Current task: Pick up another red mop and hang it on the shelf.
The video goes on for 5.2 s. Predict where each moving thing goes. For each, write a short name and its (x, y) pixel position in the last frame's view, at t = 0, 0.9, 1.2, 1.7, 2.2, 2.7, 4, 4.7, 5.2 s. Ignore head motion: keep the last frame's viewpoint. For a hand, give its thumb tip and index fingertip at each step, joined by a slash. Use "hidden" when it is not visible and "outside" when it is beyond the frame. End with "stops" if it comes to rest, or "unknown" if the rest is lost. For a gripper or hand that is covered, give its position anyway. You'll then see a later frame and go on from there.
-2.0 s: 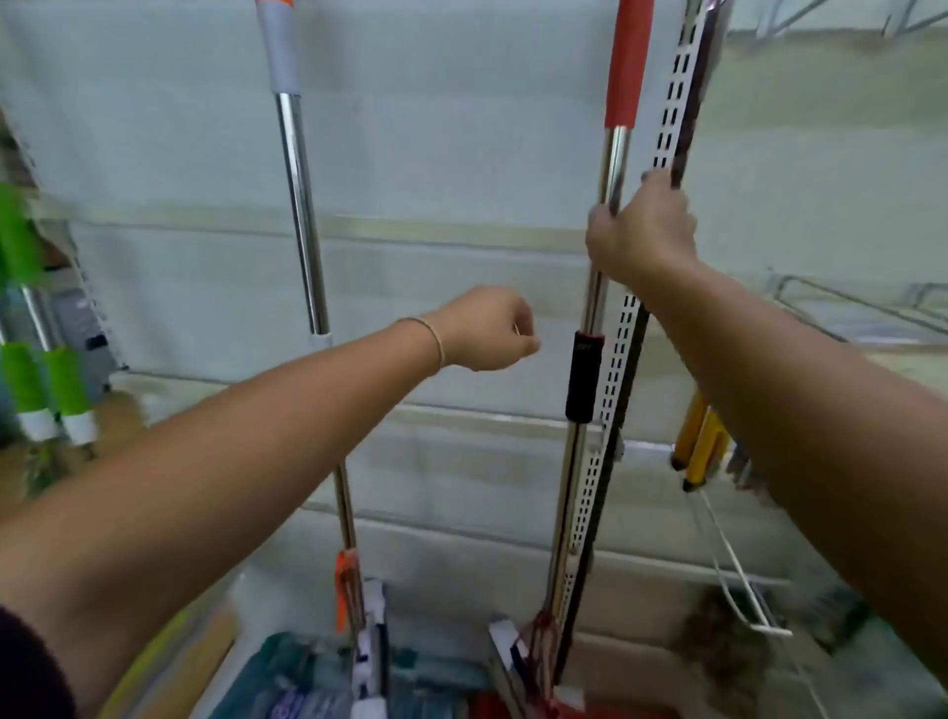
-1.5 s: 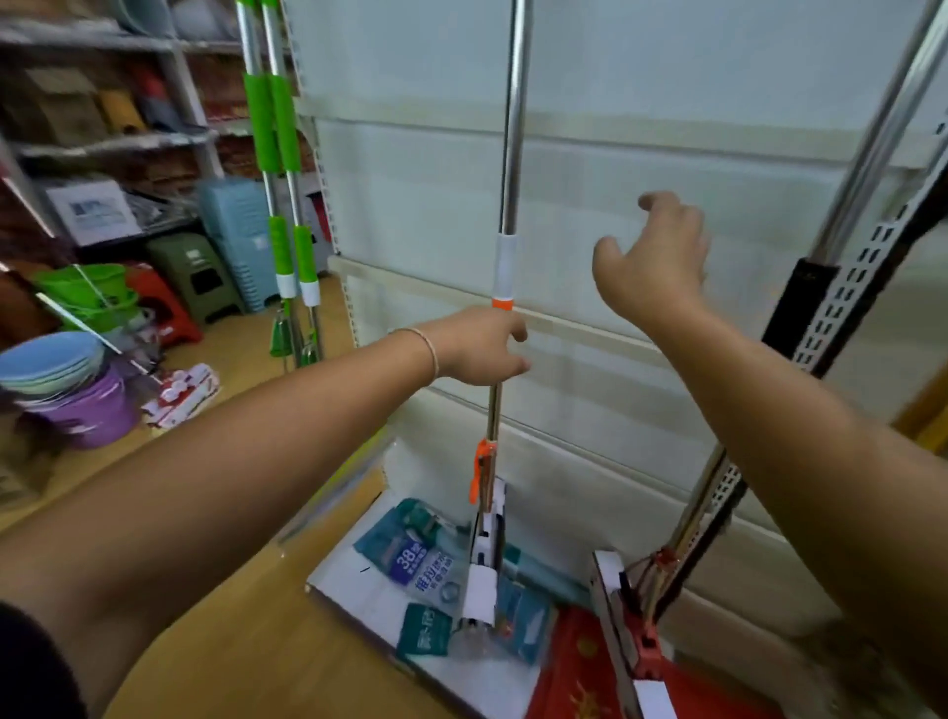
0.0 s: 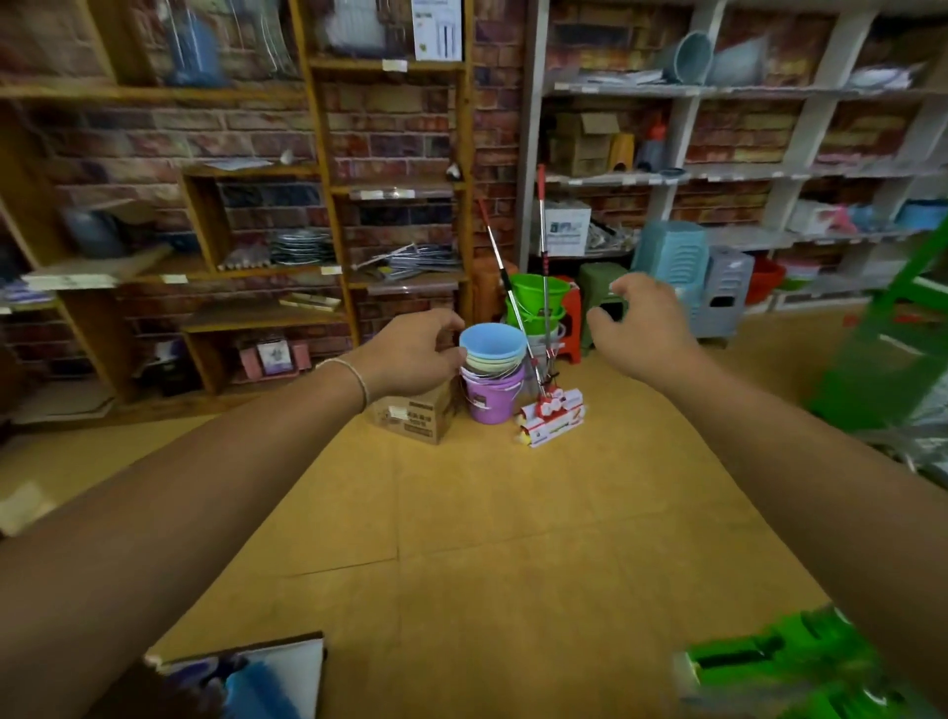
left hand: (467, 348)/(463, 321) (554, 264)/(551, 252) (573, 232)/(571, 222) (589, 227)/(588, 221) (581, 219)/(578, 215) (549, 227)/(544, 228) (513, 256)/(508, 257) (493, 270)/(491, 272) (505, 267)/(502, 269)
right hand: (593, 309)/(612, 290) (610, 251)/(619, 245) (619, 222)/(627, 218) (624, 220)/(628, 218) (612, 205)/(612, 205) (574, 210)/(574, 211) (520, 250)/(519, 253) (492, 251)/(494, 252) (497, 227)/(499, 229)

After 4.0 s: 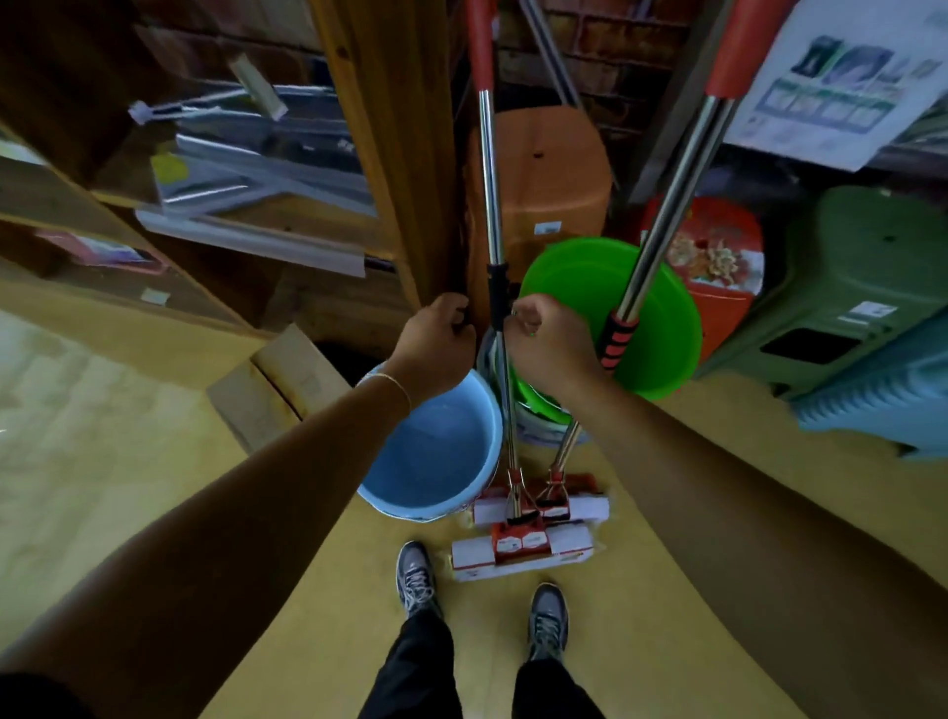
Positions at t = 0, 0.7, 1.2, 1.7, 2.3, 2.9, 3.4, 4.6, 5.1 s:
red-handled sponge mop: (498, 297) (498, 299) (501, 332) (548, 435) (608, 685) outside outside hidden hidden
left hand: (465, 328)/(464, 307) (425, 308)/(429, 294) (454, 325)/(454, 311) (566, 324)/(545, 294) (687, 557)/(680, 594) outside unknown
right hand: (505, 314)/(512, 303) (465, 205)/(488, 193) (463, 145)/(473, 158) (497, 162)/(514, 139) (604, 491)/(719, 613) unknown

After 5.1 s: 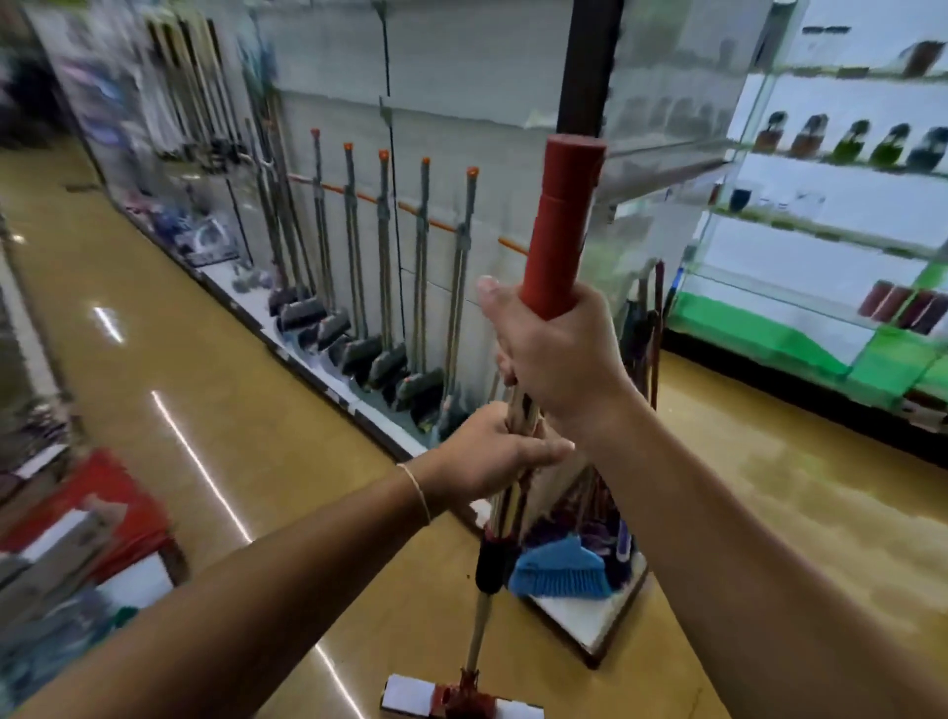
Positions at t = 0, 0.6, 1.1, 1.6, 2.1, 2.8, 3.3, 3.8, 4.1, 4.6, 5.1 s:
red-handled sponge mop: (493, 560) (387, 372) (300, 297) (236, 256) (161, 223) (27, 195) outside outside outside outside outside
left hand: (566, 450)/(541, 462) (416, 282)/(403, 301) (317, 223)/(311, 240) (239, 198)/(234, 197) (144, 165)/(141, 170) outside outside outside outside outside outside
right hand: (484, 286)/(510, 324) (343, 173)/(357, 192) (247, 131)/(260, 145) (166, 109)/(179, 124) (61, 80)/(73, 91) outside outside outside outside outside outside

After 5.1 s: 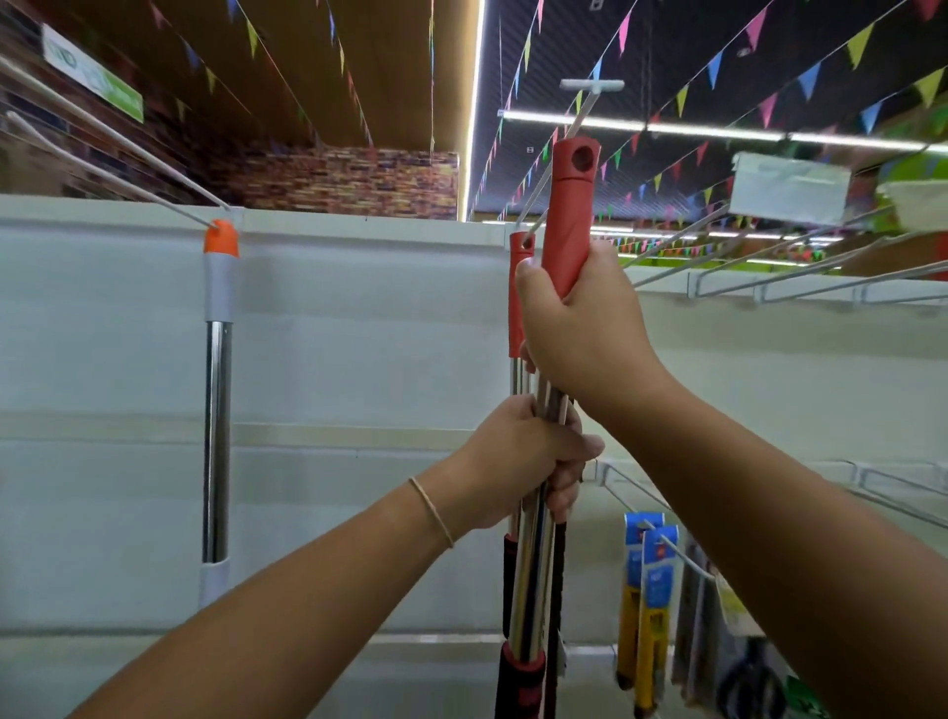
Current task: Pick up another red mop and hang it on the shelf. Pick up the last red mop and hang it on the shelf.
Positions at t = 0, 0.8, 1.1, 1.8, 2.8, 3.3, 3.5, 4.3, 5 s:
red-handled sponge mop: (520, 674) (532, 613) (514, 615) (489, 603) (498, 666) hidden hidden hidden hidden
left hand: (591, 446)/(572, 452) (587, 457)/(569, 463) (557, 452)/(548, 453) (549, 407)/(540, 433) (323, 622)/(321, 605) outside unknown
right hand: (524, 255)/(546, 253) (522, 269)/(544, 266) (511, 295)/(533, 294) (506, 302)/(533, 301) (419, 550)/(446, 576) outside outside unknown

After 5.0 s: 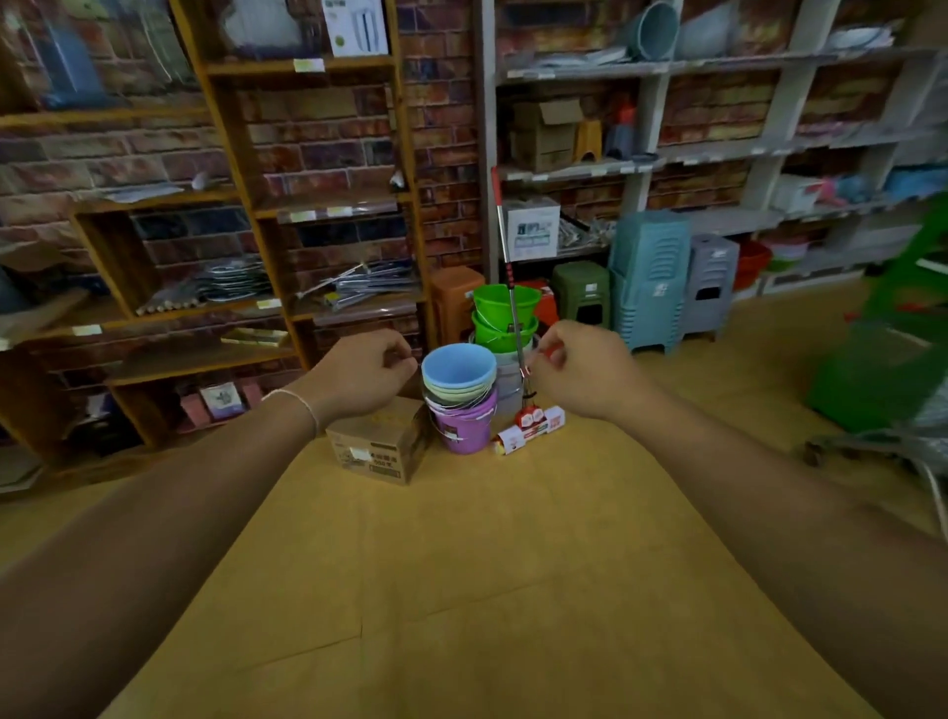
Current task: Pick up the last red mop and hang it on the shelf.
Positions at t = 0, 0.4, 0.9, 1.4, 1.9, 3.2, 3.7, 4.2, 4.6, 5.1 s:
red-handled sponge mop: (510, 274) (510, 274) (510, 274) (510, 274) (510, 274) (510, 279) (520, 289) (527, 294) (532, 300) (536, 325)
left hand: (417, 355)/(414, 350) (493, 287)/(492, 283) (533, 224)/(534, 225) (538, 211)/(536, 211) (518, 214)/(517, 217) (504, 220)/(498, 223) (521, 227)/(520, 226) (531, 236)/(532, 234) (536, 239)/(536, 235) (538, 253)/(533, 252)
right hand: (528, 353)/(542, 346) (570, 268)/(577, 267) (585, 216)/(593, 216) (590, 194)/(593, 194) (555, 200)/(556, 201) (494, 194)/(493, 193) (513, 197)/(511, 200) (523, 200)/(521, 202) (530, 207)/(521, 208) (547, 190)/(527, 201)

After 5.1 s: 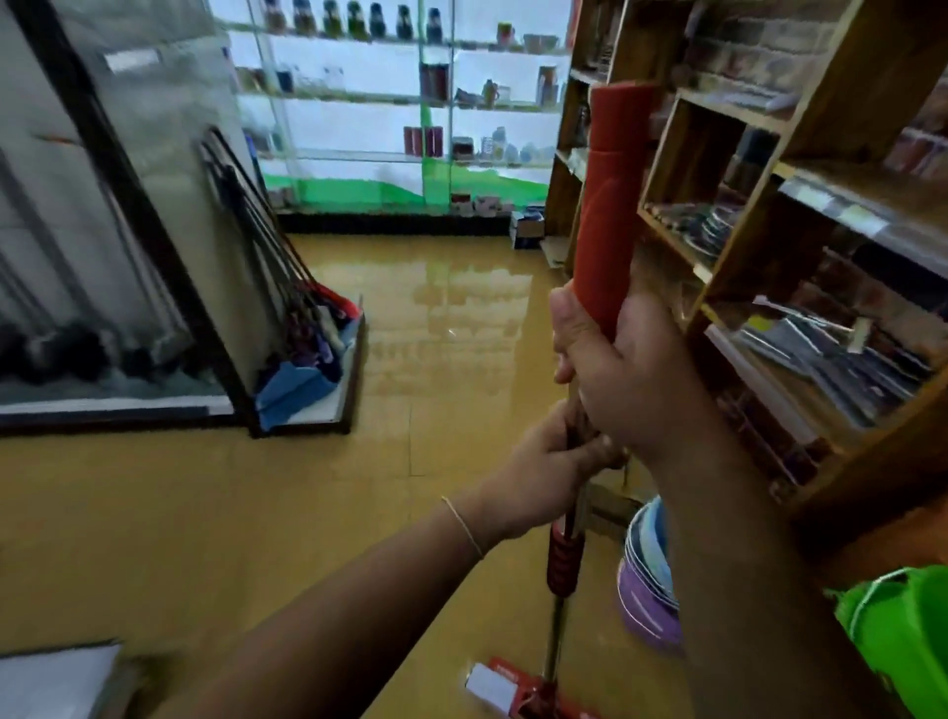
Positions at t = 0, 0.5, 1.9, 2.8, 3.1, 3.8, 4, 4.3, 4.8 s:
red-handled sponge mop: (564, 557) (351, 403) outside outside outside outside outside outside outside
left hand: (598, 453)/(608, 443) (368, 302)/(368, 297) outside outside outside outside outside outside outside
right hand: (556, 288)/(560, 285) (283, 177)/(296, 182) outside outside outside outside outside outside unknown

